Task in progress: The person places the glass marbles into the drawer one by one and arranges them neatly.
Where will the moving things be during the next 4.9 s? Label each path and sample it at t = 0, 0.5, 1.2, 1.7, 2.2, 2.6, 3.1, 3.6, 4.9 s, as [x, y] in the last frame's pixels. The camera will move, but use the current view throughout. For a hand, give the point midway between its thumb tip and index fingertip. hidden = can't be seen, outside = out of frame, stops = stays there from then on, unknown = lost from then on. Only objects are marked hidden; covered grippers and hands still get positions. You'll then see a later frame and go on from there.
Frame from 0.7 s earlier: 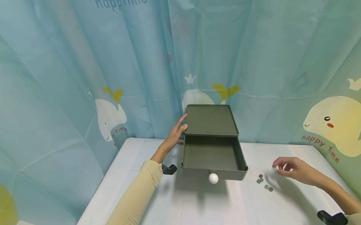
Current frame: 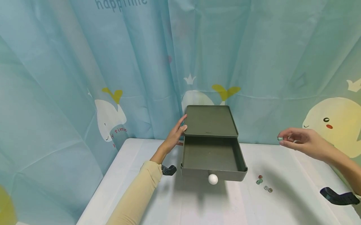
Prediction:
green glass marble: [280, 139] [280, 131] [270, 126] [250, 123] [227, 125] [209, 131] [194, 140] [189, 148] [185, 165]
right hand: [281, 143] [281, 134] [272, 129] [252, 127] [229, 129] [210, 134] [195, 144] [190, 151] [189, 154]

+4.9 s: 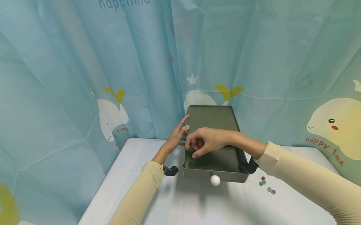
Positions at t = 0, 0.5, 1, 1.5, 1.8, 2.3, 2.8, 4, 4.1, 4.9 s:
right hand: [191, 155] [192, 150] [202, 144] [217, 139] [228, 136] [250, 136] [263, 141] [266, 166] [265, 167] [264, 176]

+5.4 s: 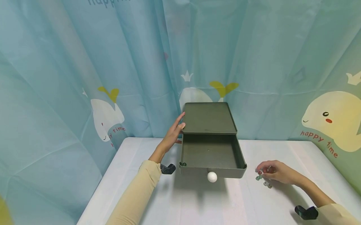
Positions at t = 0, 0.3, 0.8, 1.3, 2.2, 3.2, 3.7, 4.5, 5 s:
red glass marble: [260, 173] [260, 172] [260, 172] [260, 173] [262, 169] [265, 137] [265, 125] [255, 119] [243, 119]
right hand: [260, 175] [261, 175] [260, 175] [260, 175] [263, 171] [265, 141] [266, 130] [255, 123] [244, 122]

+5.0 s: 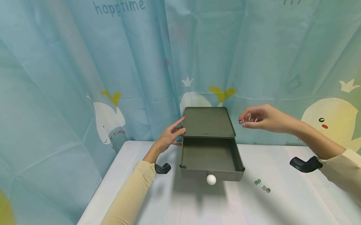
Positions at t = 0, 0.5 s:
red glass marble: [241, 121] [224, 122]
right hand: [242, 125] [226, 126]

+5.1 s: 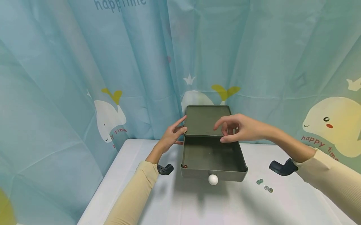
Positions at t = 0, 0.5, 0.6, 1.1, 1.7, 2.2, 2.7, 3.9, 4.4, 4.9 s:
right hand: [219, 137] [236, 135] [240, 136] [255, 140] [265, 152] [270, 167] [272, 181] [273, 191] stops

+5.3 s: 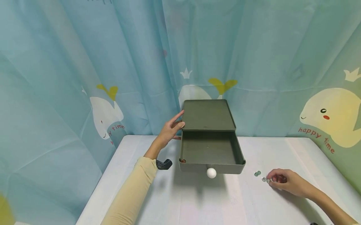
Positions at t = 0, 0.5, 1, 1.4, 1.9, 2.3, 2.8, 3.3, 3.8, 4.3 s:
clear marble with orange swirl: [269, 181] [269, 177] [270, 169] [272, 162] [270, 152] [269, 144] [269, 131] [267, 127] [263, 125] [248, 122]
right hand: [270, 183] [271, 180] [272, 172] [273, 165] [271, 156] [270, 147] [270, 136] [268, 131] [265, 129] [249, 125]

